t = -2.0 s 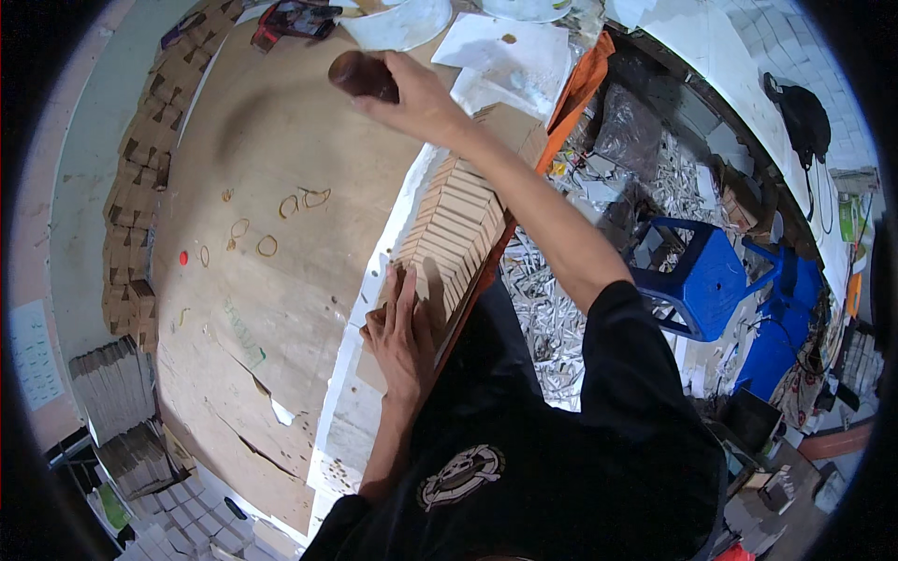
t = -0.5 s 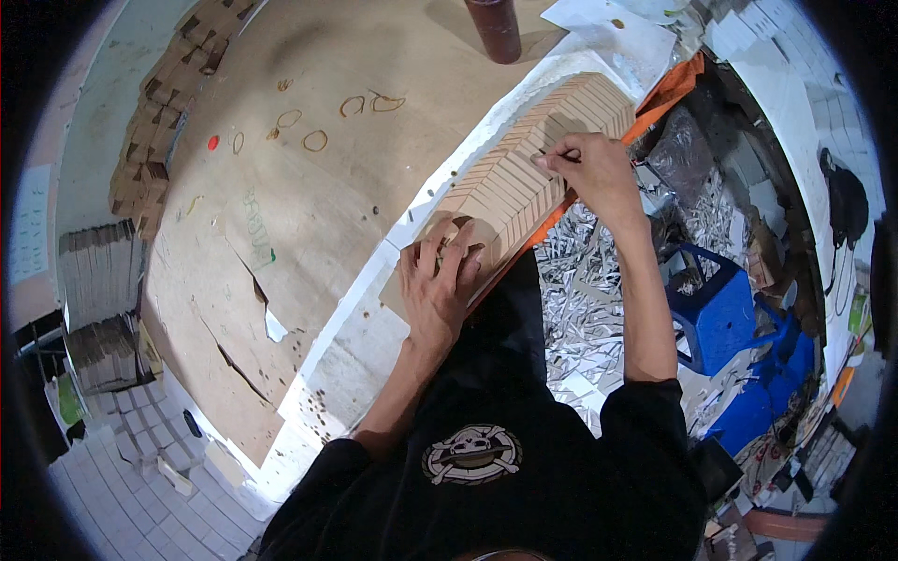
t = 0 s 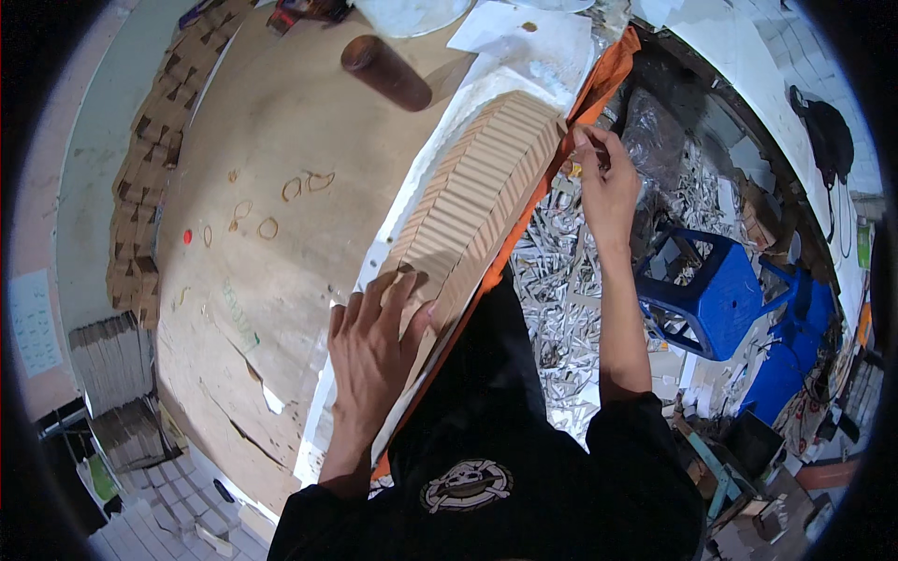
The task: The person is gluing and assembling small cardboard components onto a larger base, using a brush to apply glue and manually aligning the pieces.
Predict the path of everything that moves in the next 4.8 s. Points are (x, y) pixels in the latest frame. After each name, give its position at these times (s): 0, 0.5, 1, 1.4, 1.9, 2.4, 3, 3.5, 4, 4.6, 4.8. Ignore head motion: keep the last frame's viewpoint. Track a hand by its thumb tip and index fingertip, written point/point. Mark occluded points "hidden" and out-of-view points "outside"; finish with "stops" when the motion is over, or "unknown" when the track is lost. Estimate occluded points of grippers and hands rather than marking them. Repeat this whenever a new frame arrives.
left hand: (426, 308)/(410, 274) (512, 210)/(510, 155) unknown
right hand: (565, 141)/(573, 136) (536, 149)/(550, 158) (550, 135)/(567, 129) (540, 139)/(560, 133) outside outside outside outside outside outside outside

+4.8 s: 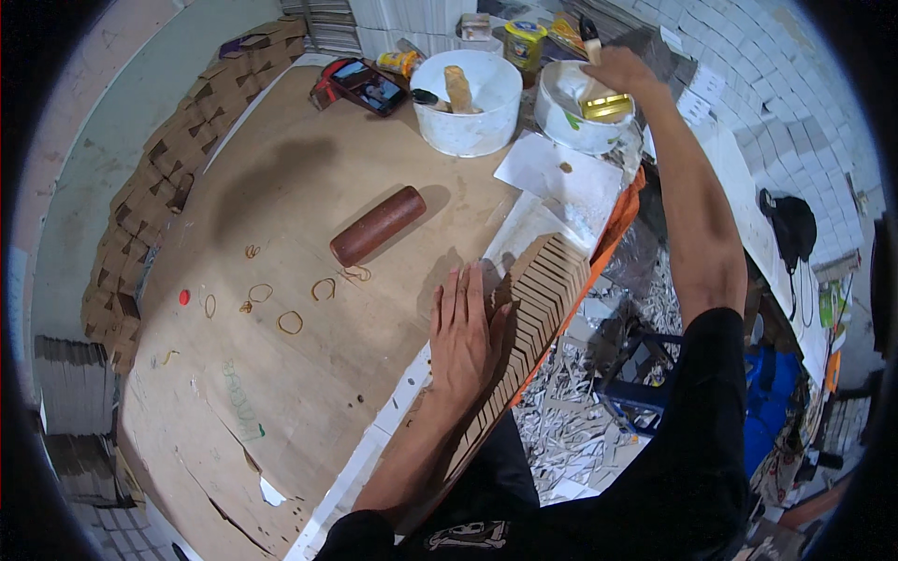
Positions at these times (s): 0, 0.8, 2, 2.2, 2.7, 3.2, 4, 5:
wide glue brush with black-tipped wooden handle: (600, 84) (680, 154) (614, 241) (625, 225) (610, 212) (606, 206) (633, 242) (559, 331)
left hand: (505, 308)/(474, 265) (501, 303)/(471, 260) (472, 309)/(471, 257) (482, 315)/(486, 276) (479, 322)/(497, 287) (478, 316)/(495, 288) (476, 309)/(491, 285) (479, 309)/(492, 281)
right hand: (575, 65)/(601, 64) (694, 150)/(688, 143) (597, 239)/(602, 228) (606, 232)/(616, 228) (594, 204)/(607, 205) (600, 219)/(610, 217) (637, 230)/(649, 233) (586, 301)/(595, 296)

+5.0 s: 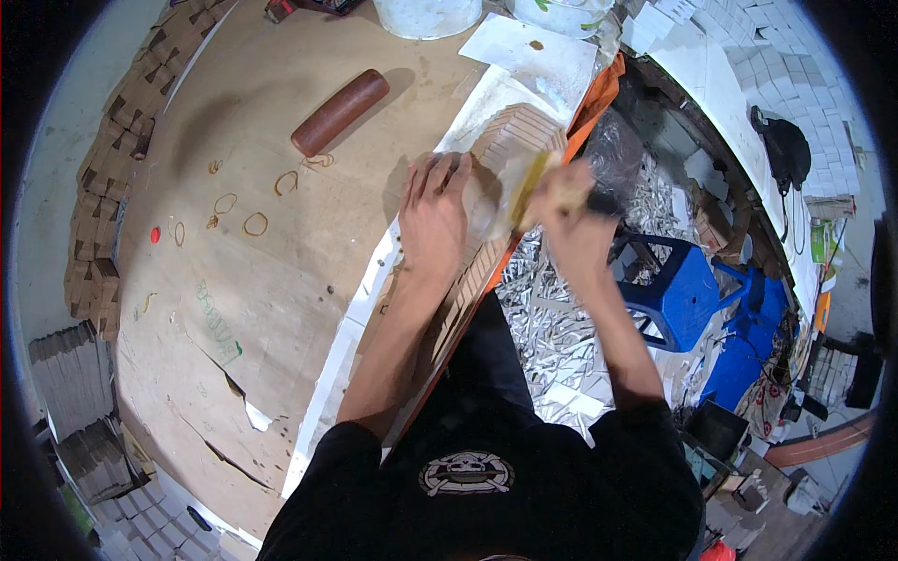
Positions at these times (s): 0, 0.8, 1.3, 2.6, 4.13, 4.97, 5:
wide glue brush with black-tipped wooden handle: (540, 196) (530, 272) (539, 247) (558, 152) (575, 113) (535, 341) (505, 356)
left hand: (454, 186)/(466, 157) (393, 164)/(375, 137) (369, 164)/(368, 139) (372, 182)/(363, 145) (381, 173)/(362, 141) (372, 167)/(365, 141) (371, 163)/(365, 138)
right hand: (567, 167)/(577, 163) (541, 231)/(546, 231) (530, 256)/(533, 253) (537, 164)/(539, 161) (573, 114)/(567, 102) (555, 305)/(550, 275) (525, 335)/(506, 296)

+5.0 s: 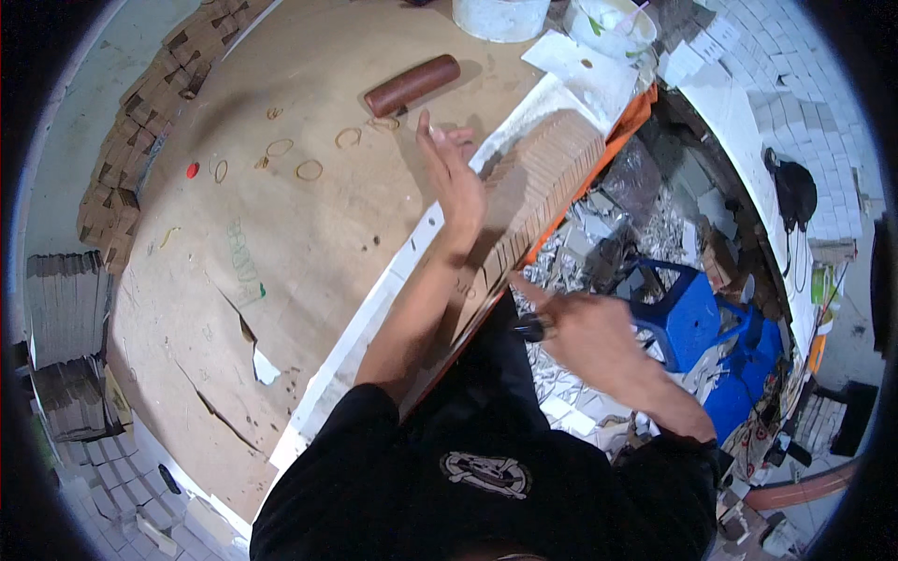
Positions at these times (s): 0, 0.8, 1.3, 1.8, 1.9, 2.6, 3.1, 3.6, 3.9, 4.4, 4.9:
wide glue brush with black-tipped wooden handle: (536, 325) (511, 330) (648, 246) (578, 208) (571, 210) (562, 218) (548, 224) (532, 222) (527, 214) (548, 196) (579, 165)
left hand: (435, 131)/(426, 113) (463, 265)/(437, 236) (471, 263)/(431, 229) (465, 265)/(429, 226) (465, 266)/(429, 226) (468, 269)/(436, 235) (470, 271)/(441, 241) (471, 272)/(437, 240) (471, 273)/(427, 240) stops
right hand: (556, 307)/(543, 267) (506, 347)/(518, 322) (652, 246)/(659, 235) (577, 202)/(581, 189) (573, 202)/(576, 190) (562, 213)/(566, 199) (545, 224)/(550, 216) (537, 211)/(543, 206) (527, 207)/(536, 200) (537, 194)/(545, 187) (568, 158)/(573, 148)

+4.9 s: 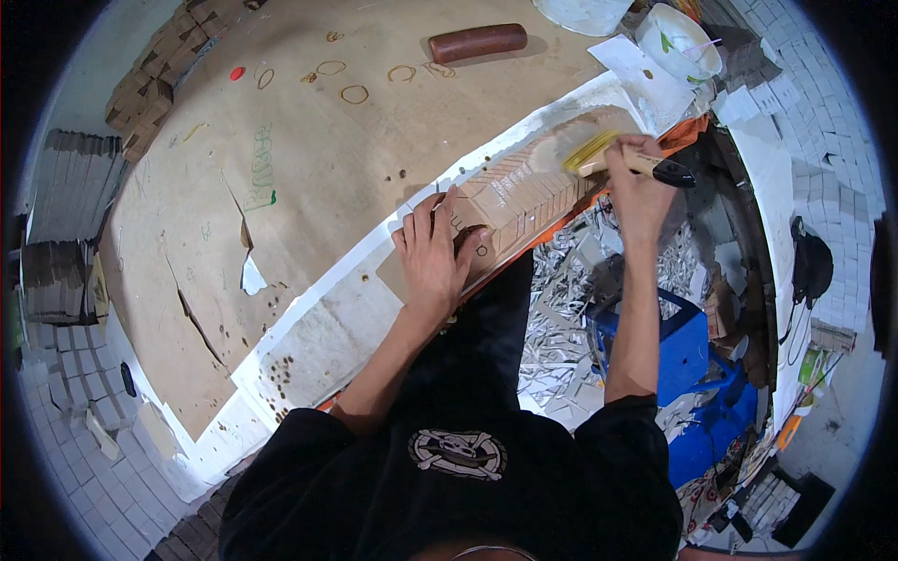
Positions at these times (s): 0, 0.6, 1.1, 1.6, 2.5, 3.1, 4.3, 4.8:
wide glue brush with black-tipped wooden handle: (615, 157) (606, 160) (608, 175) (597, 169) (663, 131) (682, 19) (667, 7) (667, 7)
left hand: (480, 235)/(448, 189) (478, 234)/(444, 189) (478, 234)/(446, 188) (467, 234)/(437, 190) (448, 255)/(423, 205) (434, 258)/(415, 205) (456, 207)/(449, 186) (458, 198)/(467, 161)
right hand: (606, 147)/(613, 140) (585, 166)/(595, 152) (596, 175)/(603, 160) (597, 158)/(601, 148) (665, 125)/(665, 120) outside/(702, 4) (506, 234)/(520, 211) (497, 231)/(500, 202)

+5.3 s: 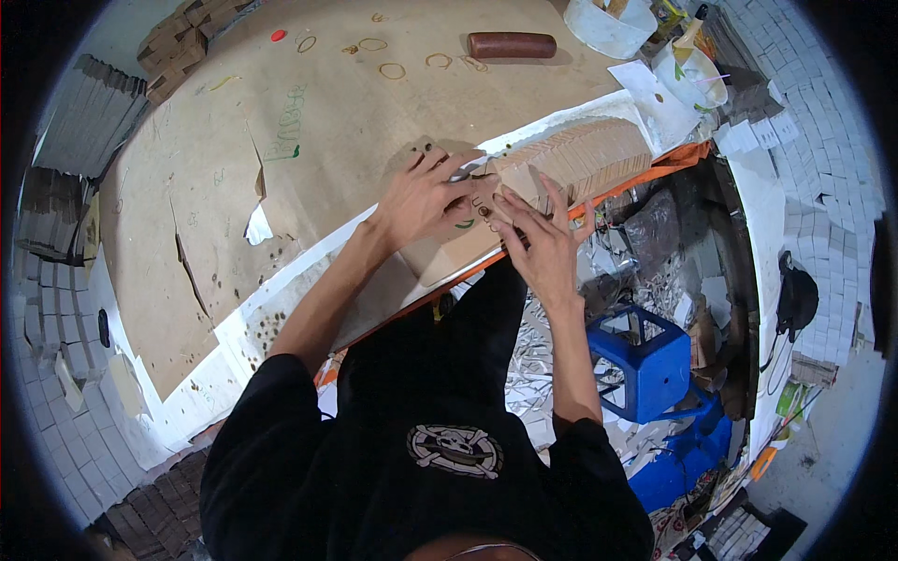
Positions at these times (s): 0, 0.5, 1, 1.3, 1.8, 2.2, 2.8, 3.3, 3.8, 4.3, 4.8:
printed brown cardboard sleeve: (457, 231) (461, 228) (464, 199) (445, 204) (460, 219) (463, 222) (464, 238) (477, 224) (470, 228) (470, 232) (459, 232)
left hand: (464, 199)/(487, 182) (486, 189)/(485, 163) (474, 148)/(468, 134) (508, 201)/(505, 201) (488, 208)/(477, 171) (479, 200)/(473, 165) (482, 182)/(492, 163) (481, 177)/(489, 170) (481, 180)/(491, 168) (483, 181)/(485, 166) (492, 180)/(492, 142)
right hand: (501, 220)/(504, 200) (490, 242)/(510, 202) (530, 197)/(532, 187) (529, 191)/(528, 178) (511, 199)/(524, 178) (512, 199)/(524, 178) (498, 244)/(505, 209) (538, 200)/(545, 190) (515, 204)/(515, 194) (500, 230)/(513, 203) (478, 241)/(500, 197)

